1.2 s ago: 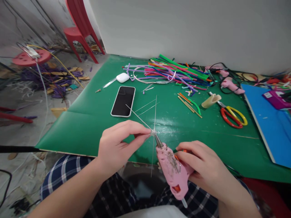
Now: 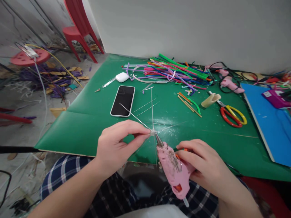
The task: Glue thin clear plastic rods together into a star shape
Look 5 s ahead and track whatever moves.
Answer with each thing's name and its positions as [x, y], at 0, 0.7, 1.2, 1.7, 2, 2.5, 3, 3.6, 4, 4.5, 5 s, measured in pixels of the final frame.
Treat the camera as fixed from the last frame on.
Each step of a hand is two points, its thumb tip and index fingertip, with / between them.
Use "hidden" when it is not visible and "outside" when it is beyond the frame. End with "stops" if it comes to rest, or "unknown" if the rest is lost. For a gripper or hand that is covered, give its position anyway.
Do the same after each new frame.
pink hot glue gun: [174, 168] [175, 170] [176, 171] [176, 171] [176, 171] [177, 172] [176, 172] [177, 172] [177, 173] [179, 175] [178, 177]
right hand: [183, 160]/[175, 156] [183, 161]/[175, 157] [182, 161]/[176, 158] [183, 162]/[176, 158] [182, 163]/[175, 158] [182, 162]/[176, 159] [181, 163]/[175, 159] [183, 163]/[176, 159] [182, 164]/[176, 159] [183, 165]/[178, 161] [181, 171]/[176, 162]

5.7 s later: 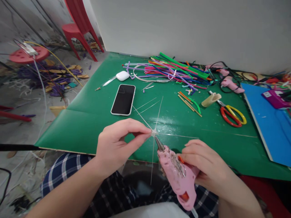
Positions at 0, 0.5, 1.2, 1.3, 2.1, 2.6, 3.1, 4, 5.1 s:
right hand: [182, 168]/[177, 161] [182, 168]/[177, 160] [182, 169]/[177, 160] [182, 168]/[177, 159] [181, 170]/[177, 159] [182, 170]/[177, 159] [181, 175]/[177, 160] [182, 172]/[177, 160] [181, 171]/[177, 159]

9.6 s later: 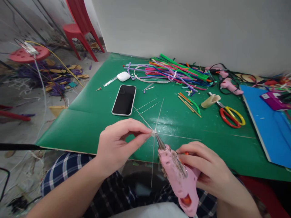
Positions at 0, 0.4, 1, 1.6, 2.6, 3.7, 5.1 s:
pink hot glue gun: [180, 176] [181, 176] [180, 179] [180, 175] [181, 177] [193, 178] [184, 122]
star of clear plastic rods: [155, 132] [154, 132] [155, 132] [154, 132] [154, 132] [150, 129] [88, 95]
left hand: [145, 133]/[150, 134] [144, 134]/[149, 134] [146, 133]/[151, 133] [146, 133]/[150, 134] [146, 133]/[150, 134] [142, 129]/[144, 129] [85, 99]/[80, 96]
right hand: [180, 172]/[176, 160] [181, 171]/[177, 160] [180, 176]/[175, 162] [180, 172]/[176, 160] [180, 174]/[175, 161] [193, 174]/[189, 162] [137, 108]/[138, 107]

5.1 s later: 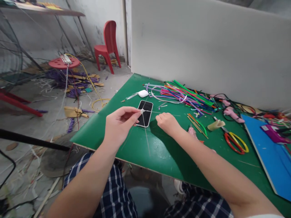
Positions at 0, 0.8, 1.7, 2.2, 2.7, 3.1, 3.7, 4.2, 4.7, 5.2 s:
star of clear plastic rods: [143, 111] [176, 138] [176, 139] stops
left hand: [140, 113]/[139, 111] [169, 139]/[176, 139] [171, 140]/[177, 139] [171, 140]/[176, 140] [170, 140]/[175, 140] [170, 140]/[175, 141] stops
right hand: [157, 122]/[157, 121] [190, 148]/[187, 147] [189, 149]/[186, 148] stops

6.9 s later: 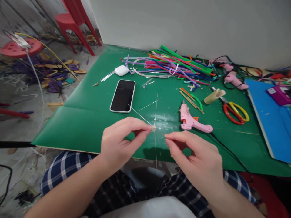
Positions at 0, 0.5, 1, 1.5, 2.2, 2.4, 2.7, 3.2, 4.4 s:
single thin clear plastic rod: [164, 135] [164, 135] [164, 135] [164, 134] [165, 132] [164, 130] [164, 127] [160, 125] [160, 125]
left hand: [146, 129]/[150, 130] [146, 128]/[150, 131] [146, 129]/[151, 132] [147, 129]/[152, 132] [147, 129]/[150, 127] [147, 127]/[151, 125] [149, 127]/[151, 121] [148, 127]/[152, 121] [148, 127]/[151, 124]
right hand: [169, 139]/[166, 139] [169, 139]/[166, 139] [170, 139]/[166, 140] [170, 139]/[166, 140] [170, 136]/[165, 136] [170, 134]/[165, 134] [169, 129]/[164, 131] [163, 126]/[160, 128] [162, 127]/[160, 126]

